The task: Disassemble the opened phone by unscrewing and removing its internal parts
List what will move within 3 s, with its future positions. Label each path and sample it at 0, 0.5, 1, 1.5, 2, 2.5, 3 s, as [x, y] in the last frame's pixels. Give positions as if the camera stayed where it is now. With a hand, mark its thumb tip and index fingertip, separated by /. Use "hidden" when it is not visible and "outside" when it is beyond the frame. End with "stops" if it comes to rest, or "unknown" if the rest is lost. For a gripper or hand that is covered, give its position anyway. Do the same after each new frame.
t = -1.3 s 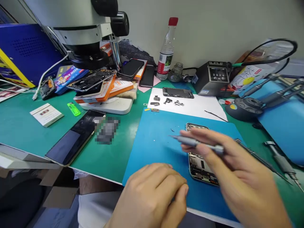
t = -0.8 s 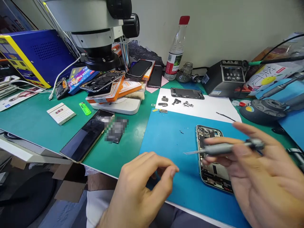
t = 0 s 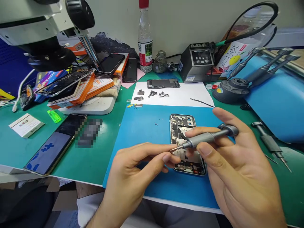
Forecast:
silver-gray precision screwdriver: [205, 139] [202, 139] [199, 139] stops
left hand: [170, 153]/[180, 149] [171, 156]/[182, 146] [172, 161]/[185, 147] [172, 160]/[182, 148] [172, 161]/[182, 150] stops
right hand: [202, 137]/[216, 109] [199, 138]/[209, 110] [194, 138]/[200, 111] [192, 138]/[198, 110] stops

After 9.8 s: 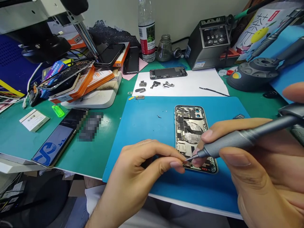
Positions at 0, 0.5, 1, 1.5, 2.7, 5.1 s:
silver-gray precision screwdriver: [240, 139] [233, 135] [231, 134] [230, 133] [271, 138] [271, 138]
dark precision screwdriver with ringed grip: hidden hidden hidden hidden [234, 154] [205, 155]
left hand: [176, 154]/[186, 163] [183, 161]/[192, 171] [187, 165]/[195, 169] [190, 172]/[194, 169] [163, 143]/[176, 140] [164, 144]/[175, 146]
right hand: [207, 144]/[261, 89] [216, 135]/[251, 87] [211, 135]/[250, 88] [217, 135]/[249, 87] [201, 161]/[222, 127] [207, 152]/[194, 134]

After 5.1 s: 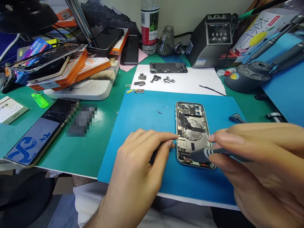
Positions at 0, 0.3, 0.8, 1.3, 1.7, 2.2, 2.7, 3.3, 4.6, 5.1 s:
dark precision screwdriver with ringed grip: [219, 153] [217, 154] [219, 154] [257, 130] [275, 120] [263, 146] [237, 145] [237, 151] hidden hidden
left hand: [167, 141]/[179, 143] [167, 141]/[179, 143] [169, 146]/[181, 141] [179, 153]/[185, 149] [176, 146]/[183, 153] [178, 153]/[185, 158] [176, 152]/[183, 159] [170, 143]/[177, 154] stops
right hand: [214, 150]/[216, 132] [214, 149]/[210, 133] [206, 157]/[213, 135] [248, 130]/[242, 114] [276, 117]/[270, 120] [226, 147]/[272, 111] [208, 148]/[239, 117] [207, 151]/[221, 132] unknown

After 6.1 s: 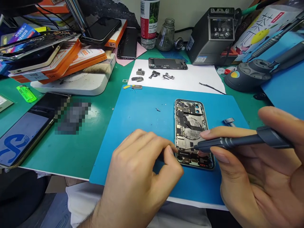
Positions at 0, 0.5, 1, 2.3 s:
dark precision screwdriver with ringed grip: [237, 142] [234, 142] [225, 139] [225, 140]
right hand: [206, 143]/[255, 96] [198, 146]/[262, 104] [214, 138]/[238, 106] [226, 140]/[240, 112]

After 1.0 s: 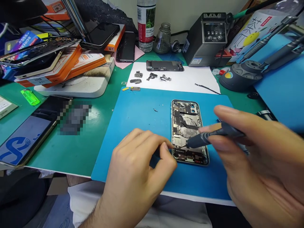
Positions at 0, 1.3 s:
right hand: [205, 135]/[219, 105] [216, 136]/[219, 110]

